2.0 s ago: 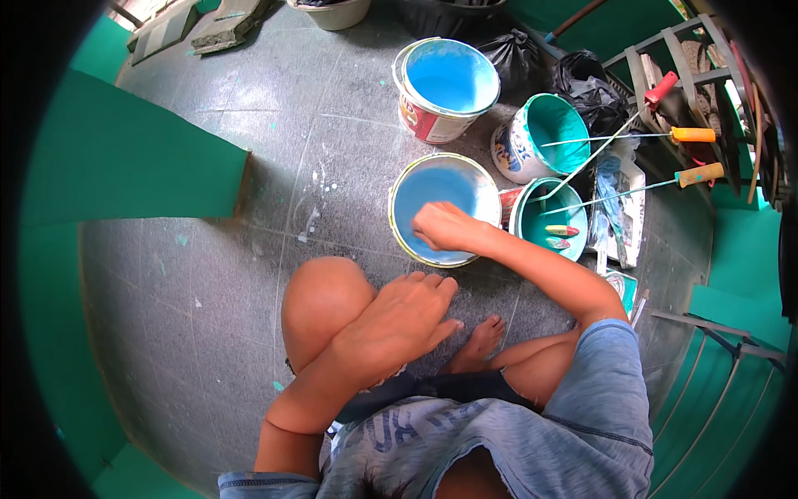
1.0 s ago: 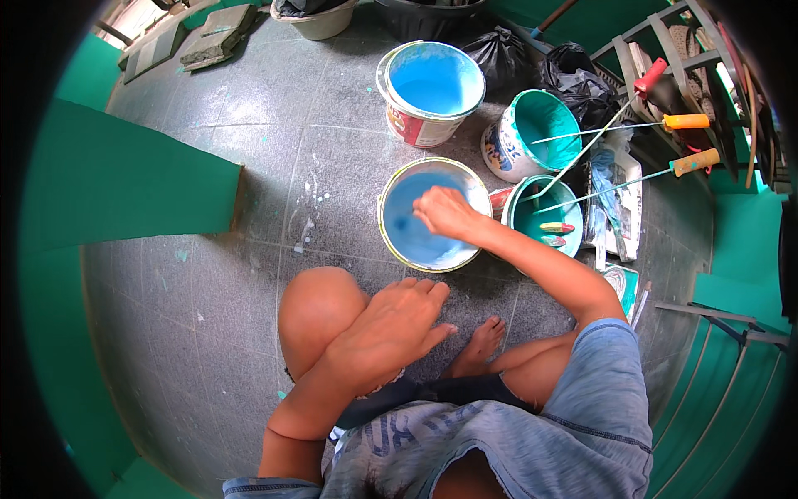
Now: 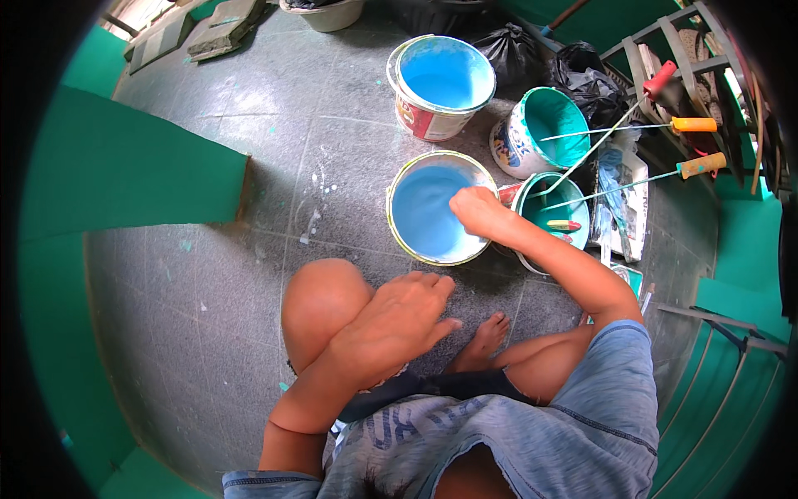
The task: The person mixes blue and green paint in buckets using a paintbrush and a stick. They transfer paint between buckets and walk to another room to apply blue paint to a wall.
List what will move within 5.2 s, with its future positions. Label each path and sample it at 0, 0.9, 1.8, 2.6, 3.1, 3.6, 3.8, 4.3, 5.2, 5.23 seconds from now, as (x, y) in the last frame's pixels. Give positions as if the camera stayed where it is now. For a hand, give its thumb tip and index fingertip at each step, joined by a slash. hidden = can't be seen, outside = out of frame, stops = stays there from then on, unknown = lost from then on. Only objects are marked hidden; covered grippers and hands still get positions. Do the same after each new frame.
white flat stirring stick: (442, 203) (437, 225) (442, 239) (418, 190) (422, 215) (433, 217) (443, 184) (452, 192) (471, 209) (476, 209)
right hand: (464, 213)/(465, 213) (451, 221)/(452, 218) (449, 231)/(455, 231) (434, 194)/(439, 195) (433, 213)/(436, 212) (450, 216)/(450, 213) (456, 198)/(455, 195) (447, 206)/(451, 205) (508, 219)/(493, 209) (514, 221)/(498, 211)

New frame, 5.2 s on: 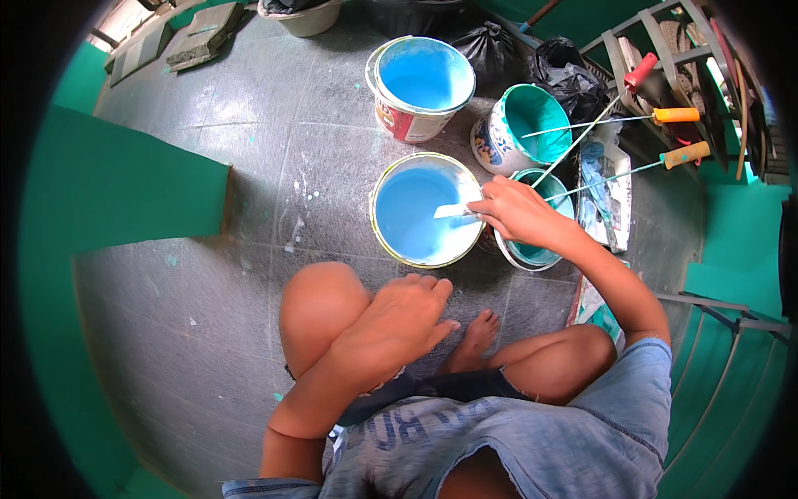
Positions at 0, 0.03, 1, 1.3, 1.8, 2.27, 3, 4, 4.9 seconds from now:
white flat stirring stick: (456, 210) (462, 210) (471, 215) (504, 204) (469, 220) (490, 212) (472, 202) (601, 240) (601, 240)
left hand: (455, 323)/(442, 301) (456, 324)/(444, 302) (454, 321)/(441, 296) (454, 318)/(440, 293) (454, 317)/(443, 291) (454, 317)/(443, 292) (452, 315)/(441, 291) (440, 310)/(425, 287) (444, 299)/(425, 282)
right hand: (494, 218)/(479, 209) (500, 220)/(484, 211) (499, 202)/(502, 206) (534, 197)/(549, 203) (504, 237)/(490, 223) (530, 238)/(517, 221) (515, 208)/(522, 210) (612, 273)/(606, 275) (515, 123)/(515, 122)

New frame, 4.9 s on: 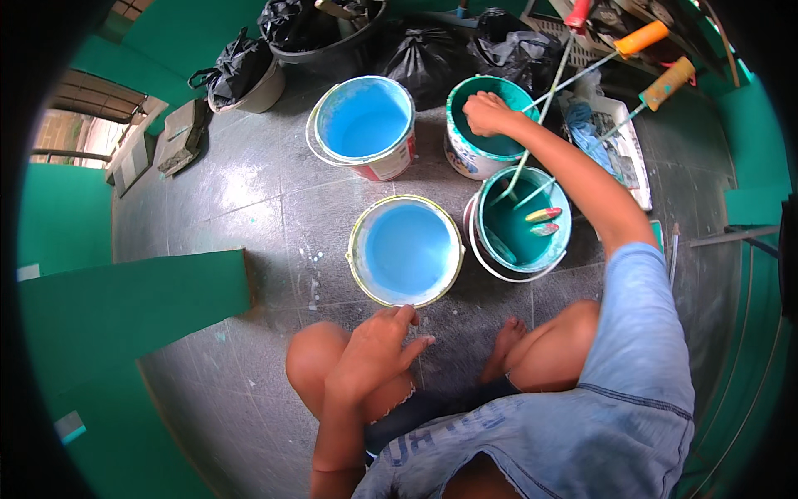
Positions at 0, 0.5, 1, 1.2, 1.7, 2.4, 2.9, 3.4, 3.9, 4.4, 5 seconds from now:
yellow-handled paintbrush: (540, 216) (540, 216) (540, 216) (540, 216) (528, 220) (548, 234) (548, 243) stops
red-handled paint roller: (545, 110) (545, 110) (545, 110) (545, 110) (545, 110) (545, 110) (551, 107) (554, 123) (543, 127) stops
left hand: (429, 338)/(412, 324) (410, 340)/(397, 326) (408, 350)/(394, 336) (417, 350)/(402, 334) (424, 355)/(408, 336) (425, 356)/(410, 336) (425, 356)/(410, 335) (422, 356)/(408, 335) stops
right hand: (481, 122)/(482, 121) (488, 134)/(488, 128) (486, 118)/(477, 105) (516, 140)/(529, 140) (546, 220)/(551, 218) (580, 218)/(581, 224) (516, 202)/(521, 195) (526, 188)/(537, 187) (523, 190)/(531, 187) (519, 188)/(529, 187) (533, 192)/(535, 185)

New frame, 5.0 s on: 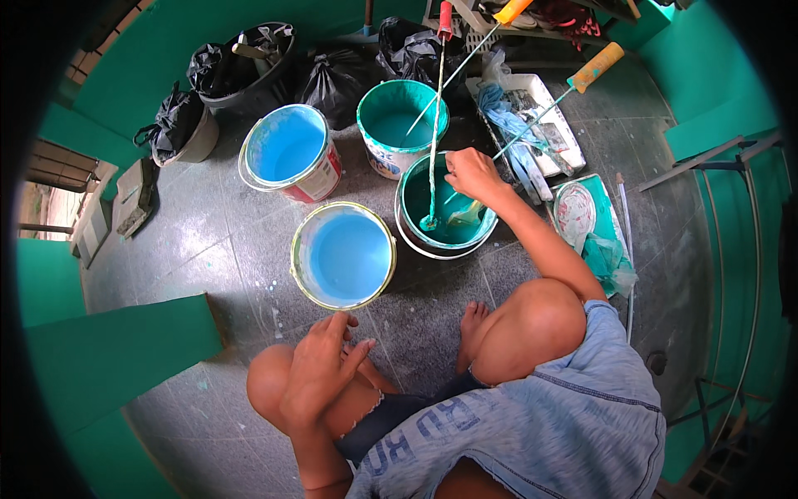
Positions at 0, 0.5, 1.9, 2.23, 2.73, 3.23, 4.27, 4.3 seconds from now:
yellow-handled paintbrush: (470, 213) (470, 213) (470, 213) (470, 213) (470, 213) (470, 213) (490, 206) (487, 198)
green paint-covered paintbrush: hidden (474, 159) (478, 178) (471, 177) (467, 196) (465, 191) (461, 182) (461, 182)
right hand: (454, 175)/(455, 168) (502, 133)/(499, 131) (438, 199)/(438, 197) (464, 214)/(463, 211) (478, 195)/(468, 182) (461, 200)/(448, 182) (447, 230)/(448, 225) (448, 229)/(448, 223)

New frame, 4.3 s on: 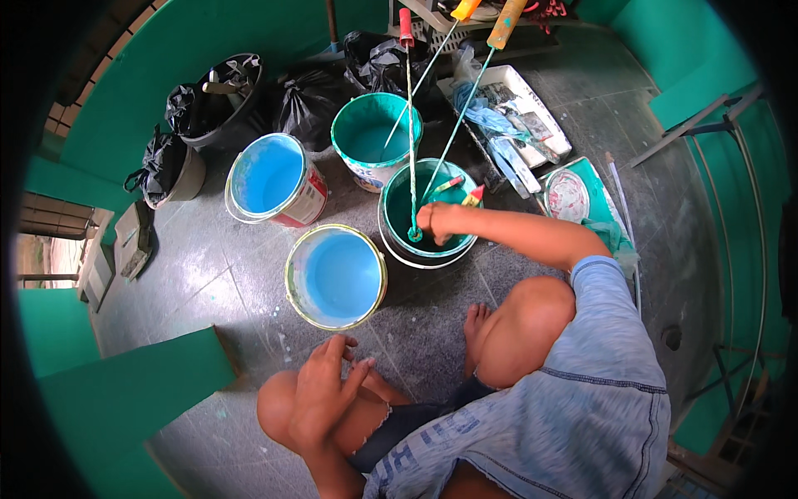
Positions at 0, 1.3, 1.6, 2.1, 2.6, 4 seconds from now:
yellow-handled paintbrush: (469, 201) (478, 225) (456, 273) (429, 279) (391, 277) (434, 254)
left hand: (368, 362)/(351, 348) (433, 308)/(419, 292) (483, 261)/(487, 269) (469, 273)/(482, 289) (460, 267)/(477, 283) (469, 274)/(478, 288)
right hand: (438, 236)/(438, 230) (467, 207)/(459, 193) (452, 191)/(449, 203) (440, 191)/(459, 198) (442, 224)/(438, 203) (457, 241)/(437, 206)

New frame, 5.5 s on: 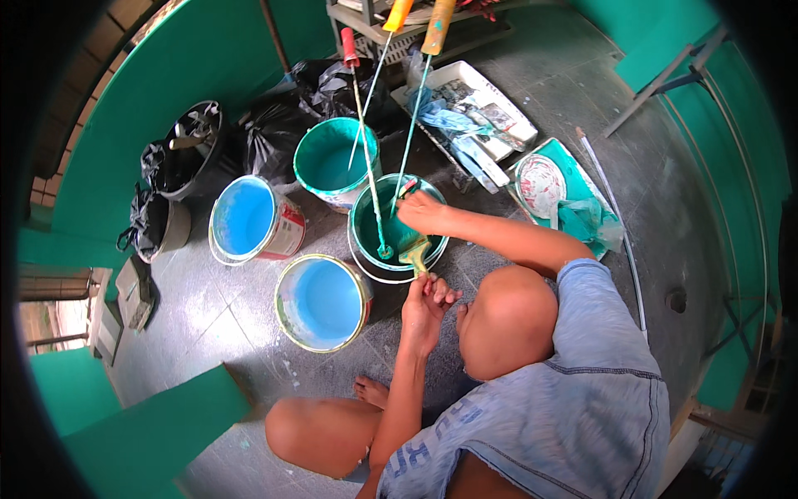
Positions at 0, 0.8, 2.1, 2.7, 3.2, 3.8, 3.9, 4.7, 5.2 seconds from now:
yellow-handled paintbrush: (415, 254) (423, 257) (404, 255) (399, 250) (429, 239) (421, 248) (421, 245) (413, 252) (428, 254)
green paint-covered paintbrush: (407, 191) (421, 181) (446, 200) (438, 197) (432, 179) (413, 179) (412, 178) (399, 198) hidden
left hand: (424, 272)/(428, 289) (441, 271)/(447, 289) (411, 256)/(428, 252) (413, 255)/(430, 254) (459, 267)/(467, 263) (435, 288)/(444, 289) (432, 288)/(442, 288) (431, 287)/(444, 294) (432, 283)/(448, 301)
right hand: (413, 219)/(413, 216) (449, 159)/(441, 156) (455, 152)/(450, 160) (442, 223)/(431, 192) (436, 203)/(429, 177) (403, 202)/(403, 198) (401, 198)/(401, 198) (409, 181)/(413, 174) (388, 210)/(415, 221)

